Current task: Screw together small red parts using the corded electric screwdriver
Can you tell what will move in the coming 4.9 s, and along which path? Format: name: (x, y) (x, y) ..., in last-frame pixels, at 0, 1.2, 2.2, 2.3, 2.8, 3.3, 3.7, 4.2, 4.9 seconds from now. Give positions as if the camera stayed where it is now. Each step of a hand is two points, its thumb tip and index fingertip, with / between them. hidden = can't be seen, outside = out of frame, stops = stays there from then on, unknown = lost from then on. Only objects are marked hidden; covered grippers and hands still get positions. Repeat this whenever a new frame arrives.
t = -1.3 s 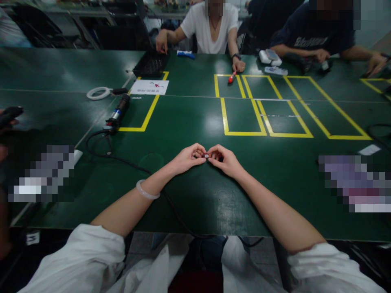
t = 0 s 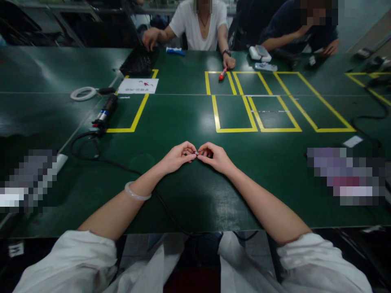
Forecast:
corded electric screwdriver: (106, 112) (106, 112) (104, 111) (104, 112) (134, 117) (195, 136) (196, 137) (197, 137) (185, 129)
small red part: (197, 154) (198, 153) (198, 154) (198, 154) (198, 155) (200, 155) (200, 156) (199, 156) (180, 149)
left hand: (197, 157)/(195, 153) (198, 156)/(196, 152) (115, 131)/(102, 125) (115, 131)/(102, 127) (149, 137)/(135, 128) (194, 160)/(193, 141) (195, 162)/(195, 142) (198, 162)/(195, 142) (184, 149)/(181, 132)

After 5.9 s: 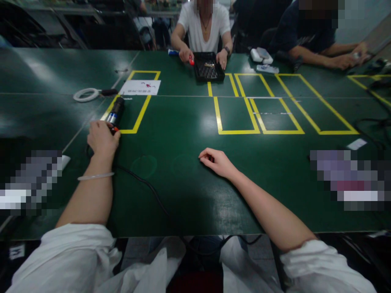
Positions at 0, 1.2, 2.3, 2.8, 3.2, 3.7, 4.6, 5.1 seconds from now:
corded electric screwdriver: (114, 114) (114, 116) (114, 116) (114, 116) (114, 116) (114, 116) (115, 115) (132, 118)
small red part: (114, 129) (200, 160) (200, 159) (199, 158) (199, 158) (199, 157) (198, 161) (198, 160)
left hand: (121, 131)/(109, 126) (198, 156)/(202, 146) (200, 162)/(198, 159) (200, 161)/(197, 157) (199, 162)/(198, 157) (199, 160)/(198, 157) (126, 132)/(109, 126) (142, 138)/(129, 127)

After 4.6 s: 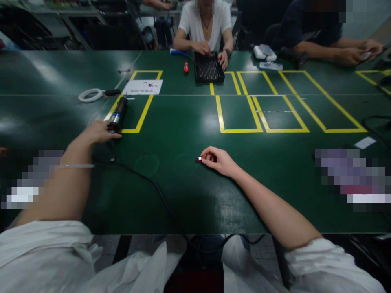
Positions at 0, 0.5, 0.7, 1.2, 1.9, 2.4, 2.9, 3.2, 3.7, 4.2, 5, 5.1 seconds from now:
corded electric screwdriver: (119, 115) (135, 117) (158, 122) (203, 138) (205, 138) (201, 136) (145, 117) (124, 113) stops
small red part: (200, 160) (200, 159) (201, 158) (203, 156) (201, 157) (194, 155) (142, 133) (124, 128) (123, 128) (170, 132) (203, 158) (204, 159)
left hand: (129, 131)/(112, 125) (145, 137)/(132, 126) (165, 143)/(156, 129) (198, 164)/(199, 143) (202, 163)/(200, 143) (196, 157)/(194, 140) (148, 134)/(138, 124) (131, 128)/(119, 122) (129, 128)/(121, 126) (169, 131)/(171, 130) (202, 152)/(201, 158) (204, 158)/(202, 159)

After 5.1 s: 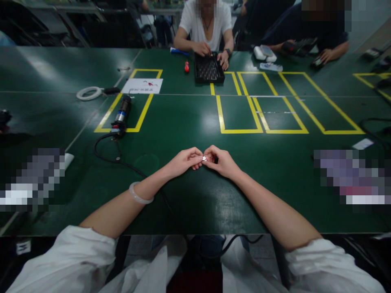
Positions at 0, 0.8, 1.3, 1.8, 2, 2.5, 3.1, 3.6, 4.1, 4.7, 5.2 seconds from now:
corded electric screwdriver: (122, 114) (122, 114) (122, 114) (122, 114) (122, 114) (122, 112) (154, 120) (184, 127) (202, 136) (204, 136) (206, 135)
left hand: (205, 158)/(202, 159) (203, 160)/(201, 156) (202, 161)/(200, 155) (203, 160)/(200, 156) (200, 154)/(199, 149) (149, 130)/(136, 115) unknown
right hand: (203, 163)/(205, 159) (204, 159)/(204, 155) (204, 160)/(203, 157) (204, 160)/(204, 157) (205, 159)/(205, 156) (204, 161)/(204, 158) (204, 161)/(204, 158) (205, 158)/(206, 153) (206, 158)/(207, 158) (205, 156)/(204, 157) (203, 157)/(201, 152)

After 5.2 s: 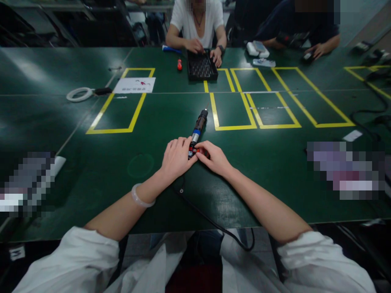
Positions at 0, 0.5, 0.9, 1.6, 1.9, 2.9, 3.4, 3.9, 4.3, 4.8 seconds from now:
corded electric screwdriver: (198, 132) (174, 123) (123, 113) (103, 110) stops
small red part: (197, 151) (168, 142) (121, 128) (99, 121) (170, 129) (200, 155) stops
left hand: (197, 153)/(192, 139) (173, 143)/(167, 128) (128, 129)/(117, 120) (107, 119)/(96, 121) (166, 128)/(169, 128) (202, 155)/(199, 156) (201, 155)/(200, 153) (200, 157)/(199, 151) (200, 157)/(200, 152) (201, 154)/(202, 151)
right hand: (197, 154)/(195, 150) (200, 153)/(198, 148) (199, 154)/(200, 158) (198, 161)/(200, 164) (198, 159)/(199, 162) (199, 159)/(202, 154) (201, 155)/(203, 152) (201, 157)/(203, 153) (203, 158)/(200, 155) (201, 152)/(206, 155)

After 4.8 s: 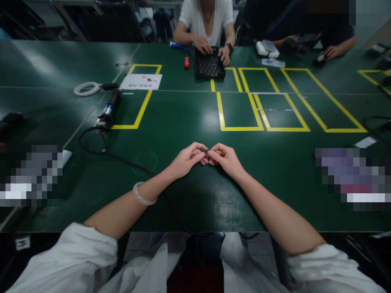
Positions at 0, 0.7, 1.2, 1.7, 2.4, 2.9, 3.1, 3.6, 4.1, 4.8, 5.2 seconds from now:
corded electric screwdriver: (110, 109) (110, 109) (111, 106) (114, 108) (193, 130) (209, 138) (209, 138) (210, 138) (209, 137) (155, 120) (120, 108)
small red part: (206, 154) (206, 154) (206, 154) (206, 154) (207, 153) (208, 157) (208, 157) (206, 156) (205, 155) (151, 137) (118, 124)
left hand: (206, 154)/(207, 151) (202, 153)/(204, 146) (126, 124)/(107, 114) (121, 128)/(110, 120) (190, 153)/(187, 137) (203, 162)/(202, 144) (203, 162)/(203, 144) (203, 161)/(203, 143) (206, 157)/(202, 140) (156, 137)/(147, 125) (125, 123)/(112, 117)
right hand: (207, 152)/(211, 156) (206, 157)/(209, 153) (206, 158)/(208, 152) (206, 157)/(208, 152) (207, 157)/(210, 153) (209, 161)/(210, 157) (209, 160)/(209, 155) (207, 158)/(208, 156) (212, 156)/(209, 153) (210, 158)/(206, 157) (208, 158)/(205, 159)

